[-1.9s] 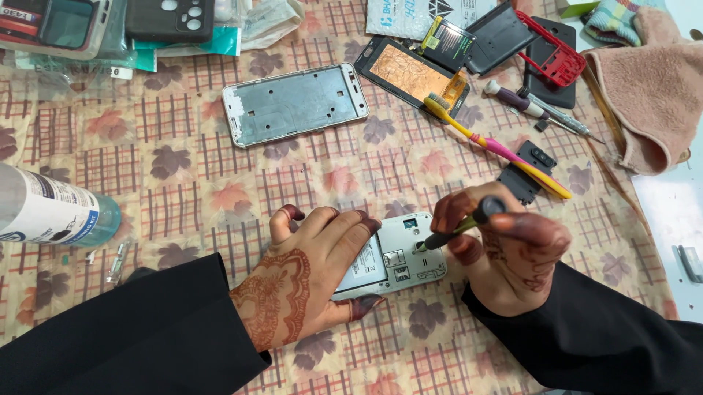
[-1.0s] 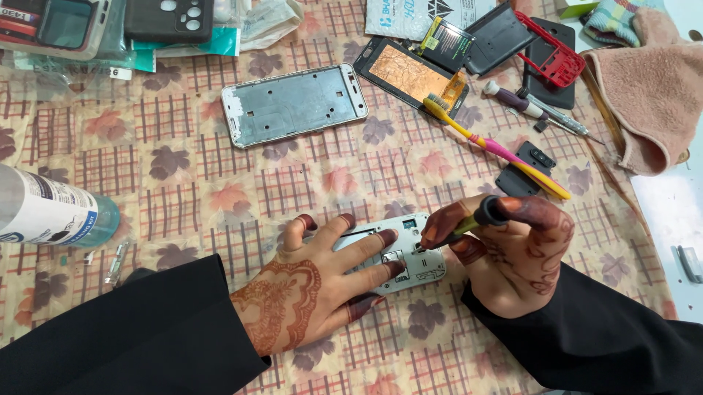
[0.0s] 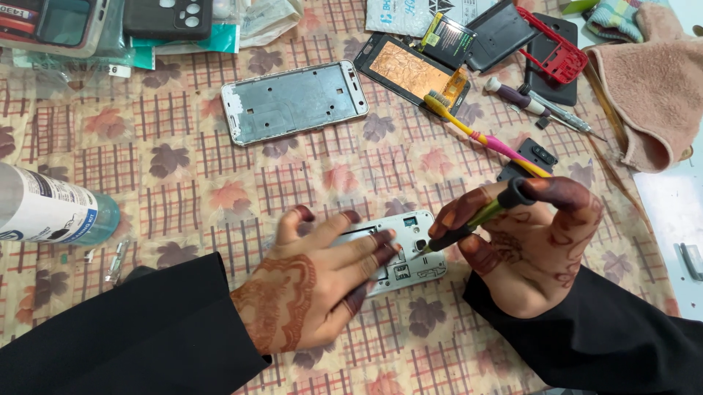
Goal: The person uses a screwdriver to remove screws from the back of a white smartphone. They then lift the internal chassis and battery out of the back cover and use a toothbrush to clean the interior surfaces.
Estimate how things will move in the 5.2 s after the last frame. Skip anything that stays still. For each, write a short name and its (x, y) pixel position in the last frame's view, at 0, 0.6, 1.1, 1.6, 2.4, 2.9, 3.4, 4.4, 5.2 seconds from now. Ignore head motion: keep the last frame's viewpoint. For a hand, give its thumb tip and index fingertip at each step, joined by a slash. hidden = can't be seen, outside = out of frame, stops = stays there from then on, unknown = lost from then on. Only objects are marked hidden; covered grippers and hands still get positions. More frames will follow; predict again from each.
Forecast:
black and green screwdriver: (481, 216) (551, 174) (501, 214) (501, 272) (485, 242) (487, 238) (491, 234) (490, 232) (492, 241)
white smartphone with open back: (383, 256) (392, 243) (398, 252) (396, 253) (395, 252) (397, 252) (399, 251) (389, 256) (387, 255)
left hand: (353, 296)/(384, 250) (366, 240)/(350, 159) (376, 309)/(408, 255) (374, 306)/(407, 256) (372, 306)/(399, 254) (374, 305)/(402, 255) (374, 307)/(404, 254) (372, 301)/(344, 220) (347, 301)/(336, 224)
right hand: (463, 237)/(521, 196) (534, 202)/(605, 140) (495, 233)/(539, 187) (504, 290)/(525, 286) (478, 253)/(504, 231) (478, 253)/(507, 222) (481, 254)/(515, 217) (486, 273)/(527, 225) (504, 247)/(519, 225)

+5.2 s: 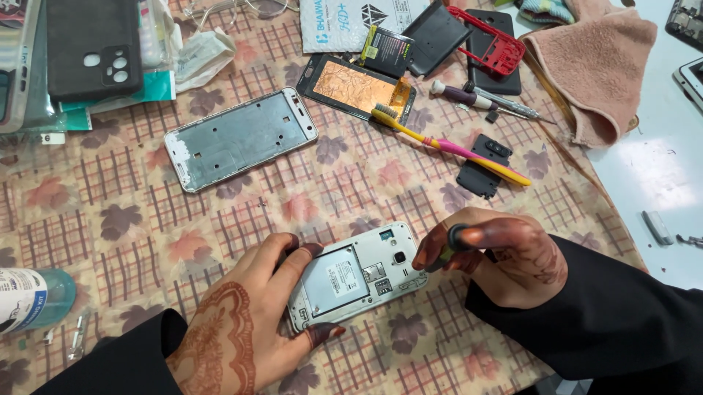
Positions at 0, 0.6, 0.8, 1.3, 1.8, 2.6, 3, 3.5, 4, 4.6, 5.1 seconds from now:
black and green screwdriver: (447, 251) (447, 247) (454, 258) (466, 242) (471, 247) (470, 252) (470, 222) (467, 227) (468, 226) (486, 205) (468, 253)
white smartphone with open back: (356, 276) (357, 278) (357, 279) (357, 279) (357, 278) (356, 278) (356, 281) (356, 281) (356, 281) (399, 265) (399, 267)
left hand: (323, 330)/(302, 252) (335, 330)/(311, 242) (334, 331)/(310, 243) (334, 331)/(310, 242) (332, 335)/(336, 266) (353, 367)/(369, 294) (304, 283)/(281, 220) (271, 263)/(263, 212) (294, 258)/(250, 191) (312, 343)/(318, 280) (325, 328)/(325, 278)
right hand: (464, 253)/(465, 236) (450, 272)/(466, 232) (453, 265)/(474, 249) (465, 260)/(495, 230) (466, 260)/(533, 222) (461, 267)/(533, 223) (462, 240)/(524, 211) (452, 243)/(512, 220) (450, 241)/(512, 217) (474, 220)/(532, 186) (457, 277)/(512, 225)

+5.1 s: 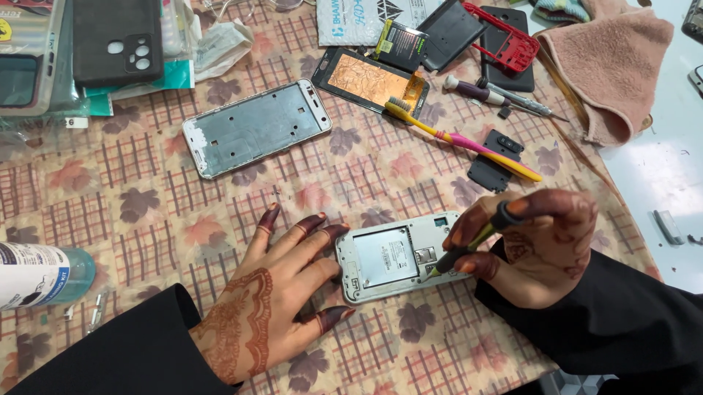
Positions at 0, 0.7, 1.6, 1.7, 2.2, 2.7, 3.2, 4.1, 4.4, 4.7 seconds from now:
black and green screwdriver: (476, 240) (472, 245) (469, 262) (461, 266) (461, 266) (462, 257) (456, 240) (466, 258) (462, 280) (465, 270)
left hand: (332, 314)/(333, 265) (332, 313)/(353, 273) (328, 321)/(350, 273) (330, 324)/(349, 278) (336, 330)/(350, 279) (339, 332)/(358, 286) (343, 316)/(360, 280) (343, 321)/(360, 282) (343, 323)/(358, 282) (343, 323)/(363, 286)
right hand: (464, 265)/(520, 212) (458, 272)/(504, 221) (467, 267)/(501, 249) (462, 282)/(497, 257) (451, 300)/(490, 240) (452, 273)/(484, 232) (451, 266)/(481, 216) (456, 276)/(488, 236) (459, 293)/(496, 279) (462, 287)/(487, 277)

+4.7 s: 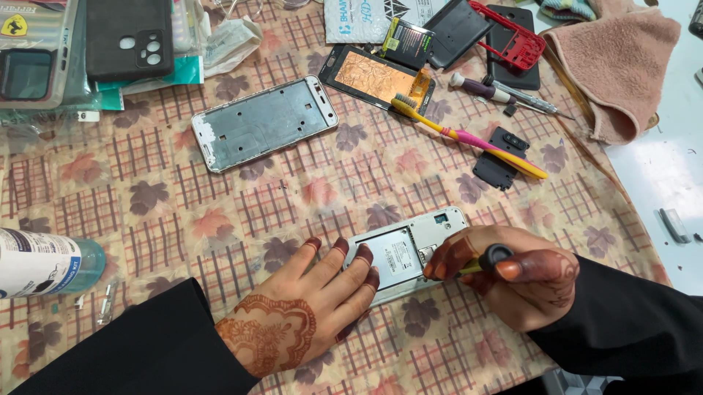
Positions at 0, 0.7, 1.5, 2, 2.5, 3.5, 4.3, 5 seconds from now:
black and green screwdriver: (472, 266) (484, 257) (489, 258) (465, 246) (463, 241) (464, 305) (455, 303) (428, 326)
left hand: (349, 317)/(369, 281) (351, 320)/(398, 311) (353, 319)/(399, 297) (338, 261)/(322, 192) (328, 279)/(333, 237) (337, 308)/(370, 280) stops
right hand: (468, 283)/(495, 272) (462, 281)/(479, 252) (483, 284)/(538, 251) (453, 265)/(482, 243) (450, 266)/(475, 215) (527, 292)/(454, 310) (513, 292)/(442, 306) (473, 349)/(405, 320)

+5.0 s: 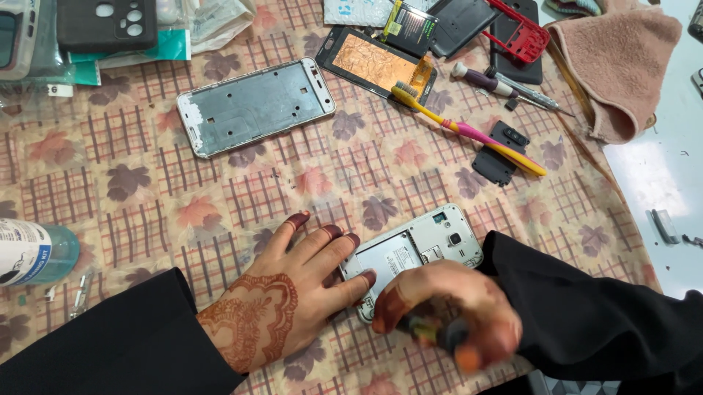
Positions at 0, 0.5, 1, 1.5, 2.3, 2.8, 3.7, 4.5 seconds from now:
black and green screwdriver: (428, 330) (409, 346) (415, 325) (418, 311) (424, 309) (420, 340) (421, 323) (418, 320)
left hand: (336, 308)/(367, 282) (338, 307)/(370, 280) (333, 298)/(372, 260) (340, 306)/(367, 265) (337, 294)/(365, 265) (337, 299)/(363, 268) stops
right hand: (476, 355)/(404, 323) (442, 362)/(398, 344) (459, 325)/(408, 309) (408, 341)/(439, 315) (430, 332)/(436, 309) (477, 374)/(406, 315) (434, 356)/(436, 326) (454, 326)/(414, 299)

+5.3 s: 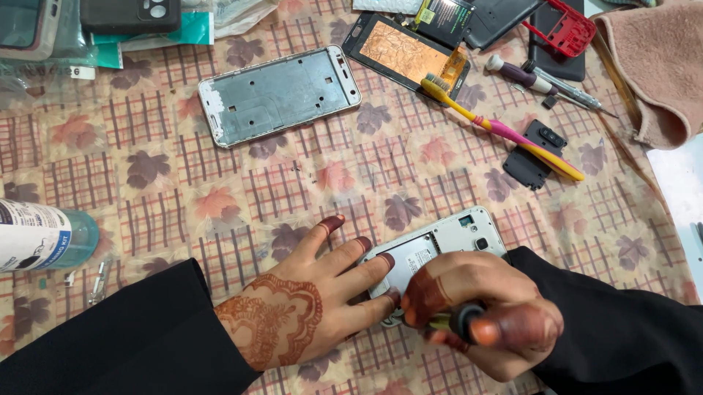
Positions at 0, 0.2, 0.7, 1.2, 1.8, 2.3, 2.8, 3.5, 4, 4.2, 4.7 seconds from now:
black and green screwdriver: (444, 320) (443, 338) (448, 307) (453, 300) (463, 301) (471, 301) (484, 271) (474, 272) (465, 274) (451, 282) (456, 270)
left hand: (361, 320)/(385, 304) (363, 318)/(387, 302) (359, 317)/(383, 299) (341, 366)/(370, 331) (347, 378)/(373, 343) (338, 369)/(384, 322) (363, 319)/(383, 306) (349, 340)/(358, 329) (350, 339)/(354, 331) (355, 333)/(365, 323) (362, 322)/(372, 313)
right hand: (470, 353)/(435, 306) (478, 357)/(433, 319) (485, 292)/(435, 311) (499, 287)/(442, 310) (514, 289)/(453, 309) (451, 316)/(518, 291) (472, 289)/(542, 249) (460, 297)/(516, 255) (449, 305)/(453, 279) (441, 300)/(482, 271) (452, 299)/(468, 250)

